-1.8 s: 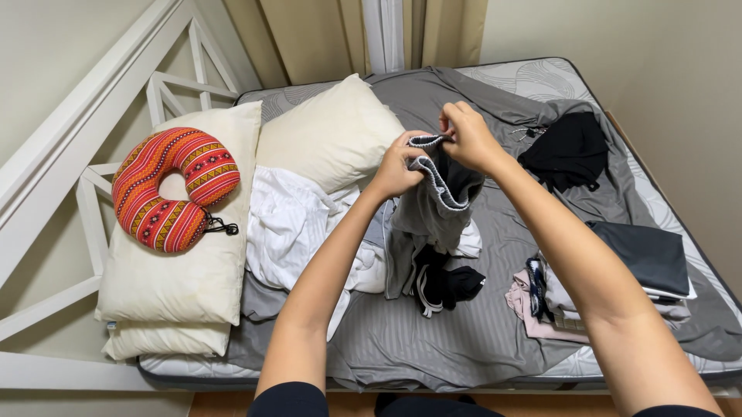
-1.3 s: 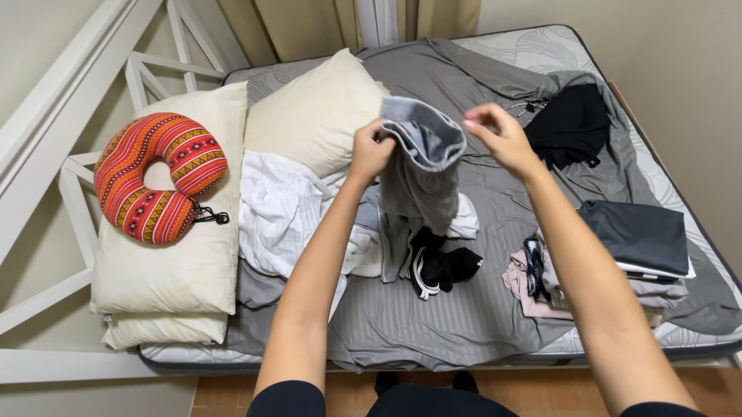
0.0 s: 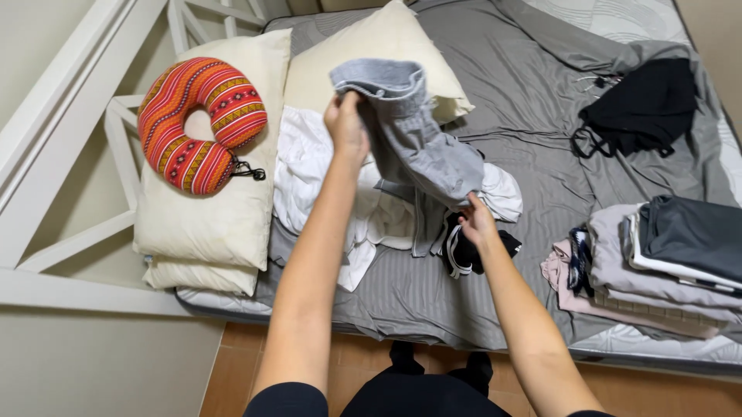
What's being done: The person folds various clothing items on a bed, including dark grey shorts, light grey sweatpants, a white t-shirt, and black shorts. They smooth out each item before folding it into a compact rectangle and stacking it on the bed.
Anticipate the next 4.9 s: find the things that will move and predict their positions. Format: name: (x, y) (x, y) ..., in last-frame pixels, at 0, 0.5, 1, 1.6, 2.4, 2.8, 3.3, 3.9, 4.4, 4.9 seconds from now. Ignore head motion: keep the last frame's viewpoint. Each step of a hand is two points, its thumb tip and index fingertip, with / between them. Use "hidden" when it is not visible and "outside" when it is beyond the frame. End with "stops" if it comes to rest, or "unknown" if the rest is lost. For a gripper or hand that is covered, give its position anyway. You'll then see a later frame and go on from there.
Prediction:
light grey sweatpants: (417, 145) (446, 191) (494, 134) (477, 203) (494, 207) (500, 208) (480, 194) (469, 153) (480, 228) (467, 193)
left hand: (353, 92)/(353, 86) (359, 108)/(358, 99) outside (389, 82)/(396, 74) (392, 113)/(399, 104) (364, 125)/(372, 114) (378, 73)/(385, 63) (350, 13)/(380, 0) (432, 198)/(442, 191) (421, 155)/(424, 151)
right hand: (472, 193)/(465, 195) (543, 207)/(557, 169) (674, 98)/(672, 84) (566, 178)/(565, 165) (613, 196)/(615, 181) (608, 187)/(604, 177) (588, 229)/(564, 224) (595, 159)/(570, 146) (548, 188)/(547, 190) (549, 176)/(545, 177)

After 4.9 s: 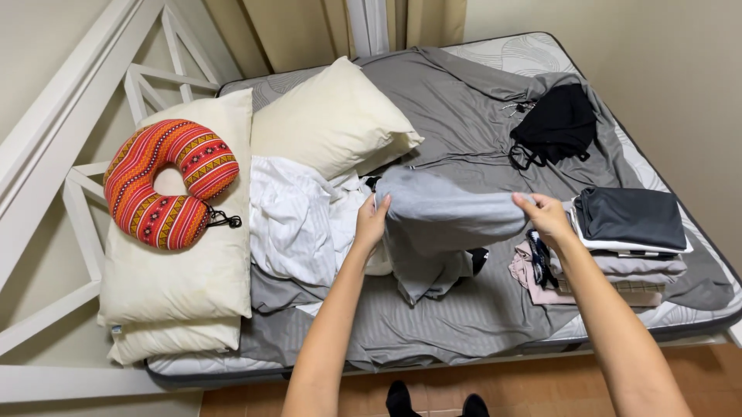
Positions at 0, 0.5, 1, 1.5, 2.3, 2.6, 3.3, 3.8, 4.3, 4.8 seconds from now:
light grey sweatpants: (443, 226) (442, 231) (451, 242) (443, 182) (451, 197) (437, 211) (481, 191) (457, 297) (445, 299) (450, 287)
left hand: (391, 197)/(394, 193) (385, 209)/(382, 188) (385, 208)/(390, 211) (378, 120)/(379, 113) (383, 111)/(383, 117) (390, 120)/(385, 117) (385, 190)/(391, 174) (401, 306)/(404, 297) (394, 271)/(389, 271) (420, 291)/(420, 292)
right hand: (516, 197)/(512, 198) (525, 186)/(521, 185) (522, 193)/(507, 182) (517, 135)/(522, 113) (562, 119)/(563, 116) (533, 115)/(536, 118) (576, 154)/(567, 156) (519, 276)/(516, 280) (488, 249)/(497, 252) (480, 284)/(484, 288)

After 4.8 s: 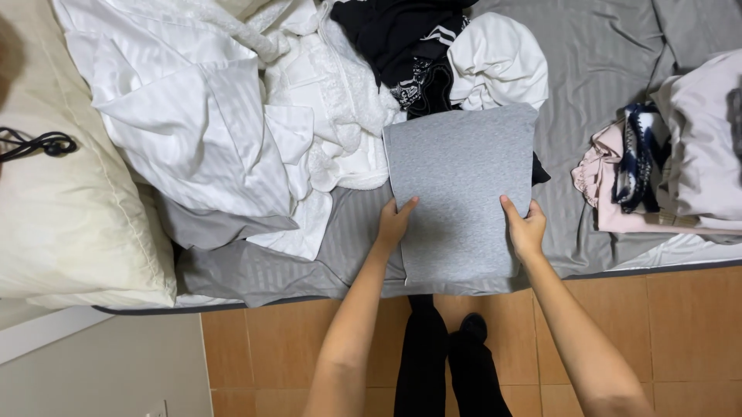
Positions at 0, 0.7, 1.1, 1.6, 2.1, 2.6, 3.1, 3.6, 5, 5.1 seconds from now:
light grey sweatpants: (460, 195) (457, 205) (456, 202) (464, 213) (453, 237) (433, 217) (432, 212) (440, 218) outside outside
left hand: (415, 200)/(415, 196) (413, 210)/(410, 195) (418, 228)/(398, 231) (420, 259)/(411, 260) (377, 259)/(372, 250) (397, 253)/(392, 237) (382, 231)/(382, 228) (394, 225)/(389, 231) (729, 114)/(703, 79) outside/(737, 75)
right hand: (506, 197)/(510, 199) (493, 217)/(488, 217) (486, 237)/(510, 237) (498, 256)/(512, 241) (512, 264)/(507, 267) (516, 200)/(498, 205) (486, 220)/(492, 224) (491, 221)/(497, 236) outside outside

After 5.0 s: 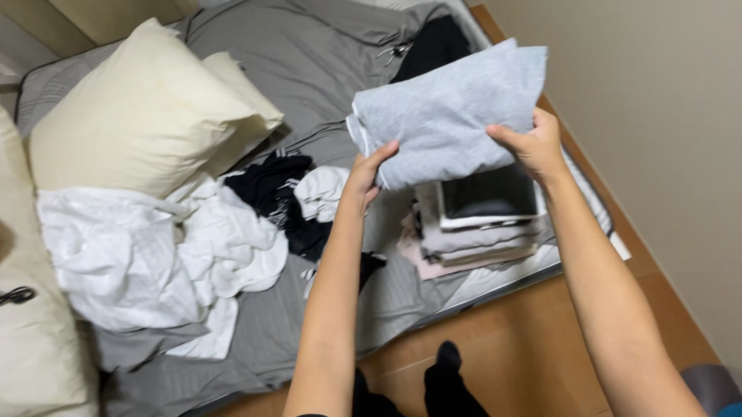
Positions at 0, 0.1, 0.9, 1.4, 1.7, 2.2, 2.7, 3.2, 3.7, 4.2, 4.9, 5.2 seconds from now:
light grey sweatpants: (450, 116) (471, 114) (480, 179) (495, 191) (495, 188) (491, 187) (488, 184) (511, 210) (511, 201) (503, 200) (544, 191) (544, 191)
left hand: (395, 150)/(396, 139) (412, 141)/(413, 134) (445, 185)/(403, 164) (488, 201)/(464, 170) (486, 197)/(462, 168) (451, 175)/(414, 161) (453, 178)/(416, 169) (492, 210)/(459, 183) (487, 205)/(455, 173) (453, 182)/(425, 160) (438, 206)/(409, 181) (361, 227)/(340, 211)
right hand: (487, 133)/(492, 117) (510, 129)/(515, 114) (510, 180)/(537, 142) (490, 199)/(504, 168) (489, 194)/(504, 165) (486, 190)/(500, 162) (485, 197)/(497, 168) (496, 212)/(504, 184) (494, 206)/(506, 176) (496, 200)/(508, 169) (459, 204)/(458, 187) (394, 216)/(391, 209)

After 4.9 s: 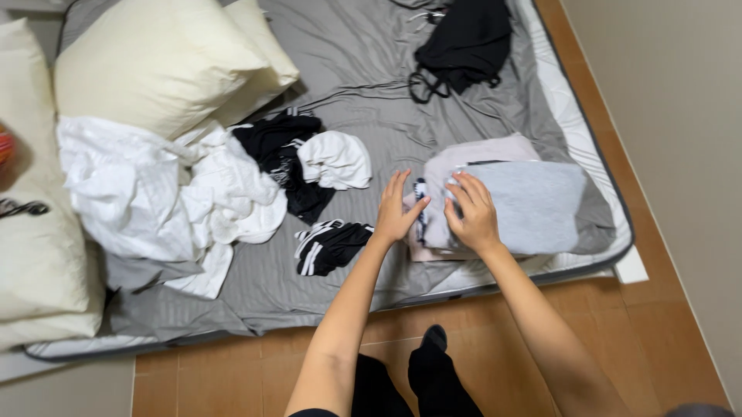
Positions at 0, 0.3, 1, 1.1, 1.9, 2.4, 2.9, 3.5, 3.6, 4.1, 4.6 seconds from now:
white t-shirt: (335, 160) (335, 160) (352, 135) (322, 121) (299, 127) (279, 175) (233, 147) (205, 180) (218, 179) (254, 190) (249, 191)
left hand: (428, 200)/(405, 169) (349, 206)/(332, 187) (281, 211)/(281, 201) (288, 188)/(288, 176) (222, 145)/(225, 139) (263, 124)/(240, 100) (120, 67)/(131, 54) (13, 157)/(25, 146) (40, 152)/(53, 145) (265, 137)/(269, 130) (262, 140)/(266, 133)
right hand: (447, 200)/(449, 183) (384, 202)/(382, 195) (358, 168)/(363, 169) (324, 152)/(327, 151) outside (243, 42)/(240, 45) (315, 187)/(314, 176) (386, 143)/(390, 139) (368, 118)/(369, 116) (251, 114)/(256, 91) (276, 150)/(277, 131)

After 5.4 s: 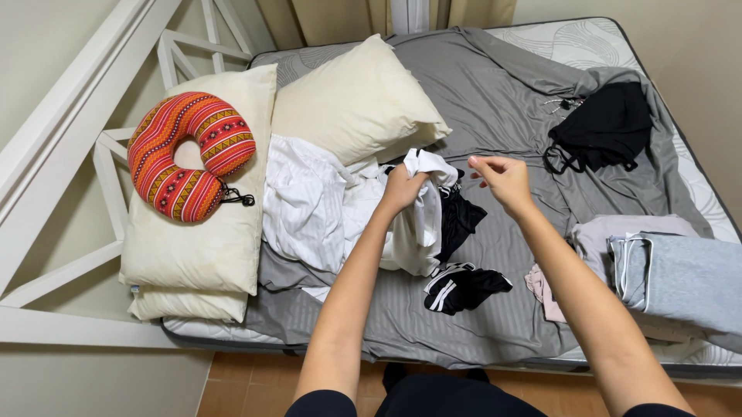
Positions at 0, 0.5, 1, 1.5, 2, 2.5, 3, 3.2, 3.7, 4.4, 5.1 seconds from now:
white t-shirt: (420, 217) (428, 219) (432, 217) (434, 216) (435, 214) (435, 215) (441, 218) (447, 205) (435, 199) (448, 190) (505, 128)
left hand: (427, 173)/(427, 171) (429, 169)/(430, 166) (436, 168)/(437, 164) (437, 168)/(438, 167) (439, 168)/(441, 166) (437, 170)/(438, 170) (397, 196)/(383, 180) (340, 219)/(327, 203) (293, 173)/(289, 160) (310, 186)/(308, 178) (341, 91)/(341, 91)
right hand: (472, 161)/(471, 161) (445, 183)/(450, 171) (460, 172)/(471, 160) (450, 176)/(453, 165) (460, 169)/(461, 159) (458, 171)/(458, 165) (542, 131)/(541, 132) (594, 129)/(593, 131) (611, 118)/(609, 112) (610, 139)/(611, 137) (704, 101)/(706, 93)

